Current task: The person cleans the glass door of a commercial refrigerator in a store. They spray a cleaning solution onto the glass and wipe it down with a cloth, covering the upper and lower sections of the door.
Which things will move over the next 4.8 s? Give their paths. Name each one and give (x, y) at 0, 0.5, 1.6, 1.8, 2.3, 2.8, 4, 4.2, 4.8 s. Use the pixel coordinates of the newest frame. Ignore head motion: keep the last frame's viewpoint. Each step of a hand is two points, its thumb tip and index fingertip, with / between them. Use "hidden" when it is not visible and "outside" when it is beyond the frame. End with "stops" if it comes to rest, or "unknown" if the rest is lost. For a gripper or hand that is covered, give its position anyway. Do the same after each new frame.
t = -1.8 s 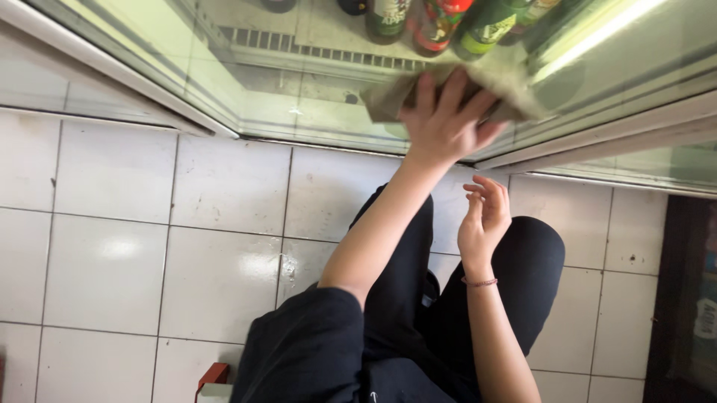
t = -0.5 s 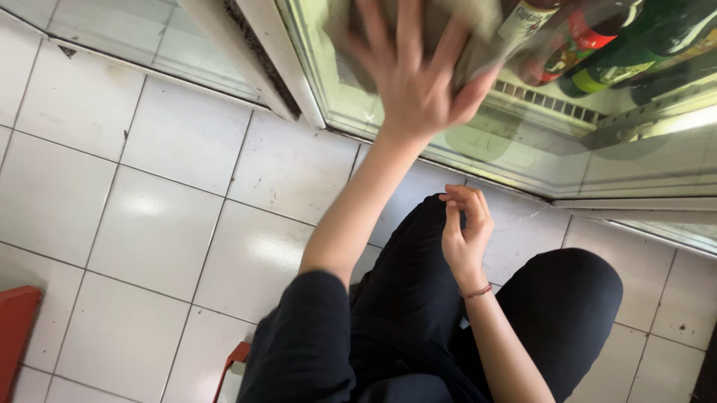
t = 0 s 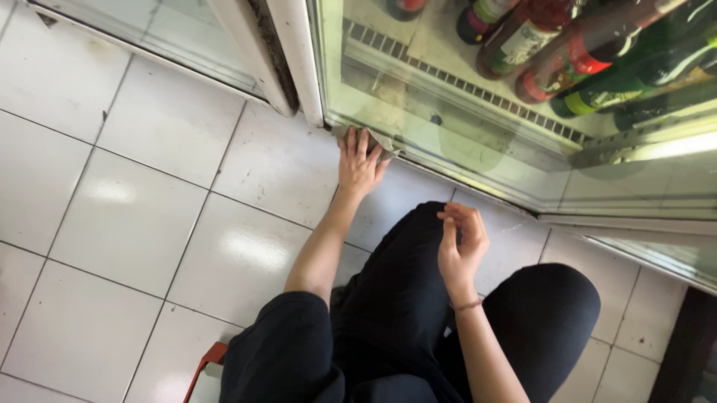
olive-grey cloth: (367, 140) (379, 45) (332, 131) (336, 157) (494, 279) outside hidden hidden hidden
left hand: (394, 155)/(385, 137) (424, 96)/(410, 61) (341, 124)/(313, 116) (332, 152)/(324, 147) (492, 286)/(484, 254) outside unknown
right hand: (449, 215)/(448, 205) (428, 218)/(424, 210) (422, 222)/(419, 212) (430, 223)/(428, 212) (529, 276)/(519, 258) outside unknown

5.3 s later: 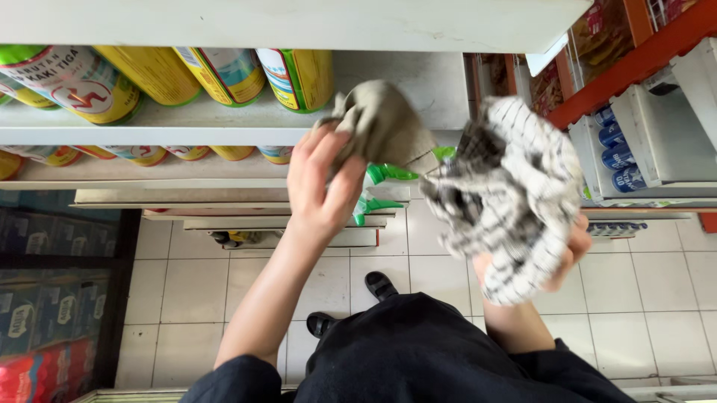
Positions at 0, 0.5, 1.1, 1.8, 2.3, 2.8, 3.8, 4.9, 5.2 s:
olive-grey cloth: (379, 125) (379, 109) (441, 42) hidden hidden hidden hidden hidden hidden
black and white checkered cloth: (506, 196) (485, 232) (440, 181) (160, 207) outside hidden hidden hidden hidden
left hand: (364, 152)/(362, 147) (369, 150)/(385, 127) (373, 176)/(383, 122) (109, 283)/(13, 276) outside unknown
right hand: (492, 214)/(516, 215) (478, 247)/(490, 234) (467, 218)/(466, 193) (185, 149)/(148, 137) outside outside unknown

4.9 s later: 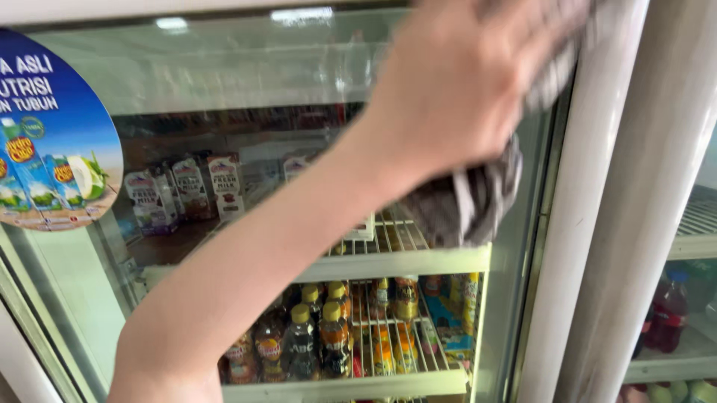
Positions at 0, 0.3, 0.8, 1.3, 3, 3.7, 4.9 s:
black and white checkered cloth: (493, 157) (458, 178) (507, 169) (499, 181) (179, 304) (235, 313) (346, 320)
left hand: (526, 56)/outside (504, 100)/(537, 59) (516, 101)/(533, 82) (523, 237)/(544, 140) (232, 352)/(221, 309) (222, 357)/(237, 307) (343, 344)/(344, 327)
right hand: (658, 300)/(668, 245) (643, 347)/(652, 297) (615, 354)/(633, 310) (585, 270)/(637, 180) (275, 316)/(275, 241) (353, 401)/(337, 356) (452, 379)/(454, 336)

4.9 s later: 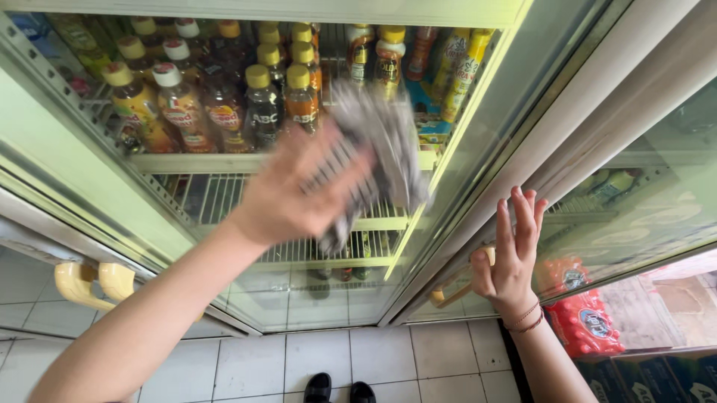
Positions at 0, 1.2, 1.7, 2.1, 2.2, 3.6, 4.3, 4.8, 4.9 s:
black and white checkered cloth: (367, 157) (401, 258) (374, 203) (271, 184) (332, 169) (362, 220) (371, 222) (376, 192) (421, 225)
left hand: (359, 187)/(364, 170) (385, 261)/(381, 272) (343, 225)/(358, 224) (274, 180)/(291, 166) (298, 189)/(303, 162) (348, 234)/(359, 226) (365, 239)/(378, 225) (378, 231)/(378, 213) (399, 249)/(410, 237)
right hand: (482, 244)/(504, 199) (461, 262)/(492, 219) (400, 260)/(417, 218) (357, 265)/(366, 223) (349, 262)/(358, 219) (384, 271)/(399, 236) (407, 281)/(422, 250) (410, 292)/(429, 265) (407, 293)/(431, 270)

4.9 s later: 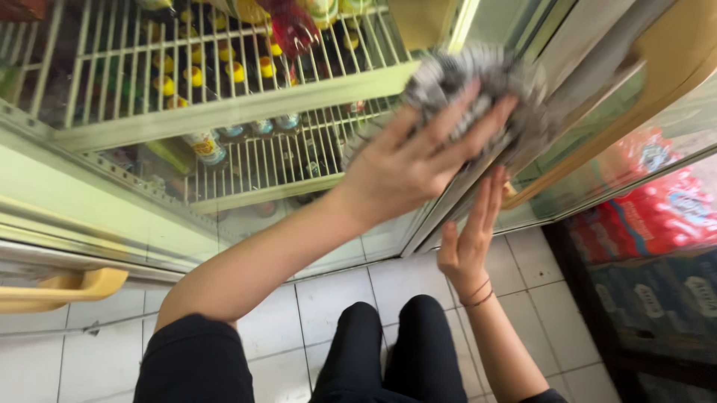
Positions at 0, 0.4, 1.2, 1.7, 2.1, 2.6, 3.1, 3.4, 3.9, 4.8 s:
black and white checkered cloth: (470, 106) (354, 150) (325, 220) (156, 292) (301, 291) (315, 269) (262, 249) (306, 263) (306, 223) (359, 241)
left hand: (434, 154)/(452, 131) (382, 191)/(391, 178) (341, 246)/(343, 239) (236, 270)/(204, 265) (312, 300)/(306, 290) (311, 281)/(316, 274) (290, 269)/(280, 258) (315, 263)/(310, 259) (324, 240)/(322, 240) (355, 243)/(367, 236)
right hand: (450, 219)/(486, 180) (430, 256)/(460, 230) (401, 290)/(424, 272) (368, 295)/(384, 274) (372, 304)/(391, 285) (353, 306)/(361, 286) (340, 297)/(342, 273) (351, 280)/(355, 254) (343, 271)/(344, 246) (393, 263)/(394, 245)

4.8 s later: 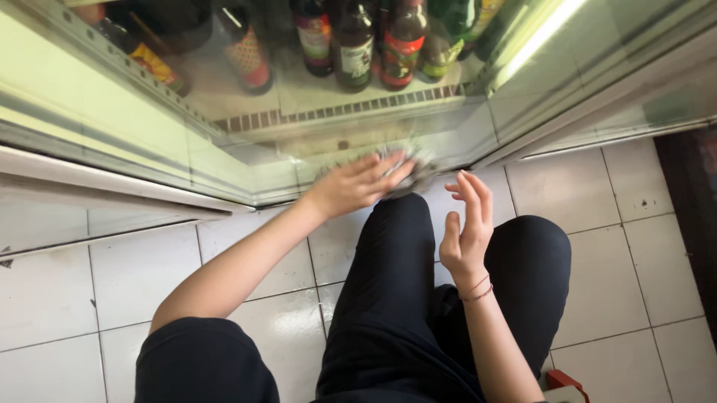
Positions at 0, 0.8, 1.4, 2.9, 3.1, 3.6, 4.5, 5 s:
black and white checkered cloth: (387, 174) (433, 174) (546, 78) outside outside outside hidden hidden
left hand: (379, 177)/(402, 163) (424, 178)/(448, 165) (510, 106)/(545, 85) outside outside unknown
right hand: (453, 213)/(458, 178) (490, 215)/(497, 186) (508, 217)/(517, 189) outside/(705, 271) outside/(716, 279) outside unknown

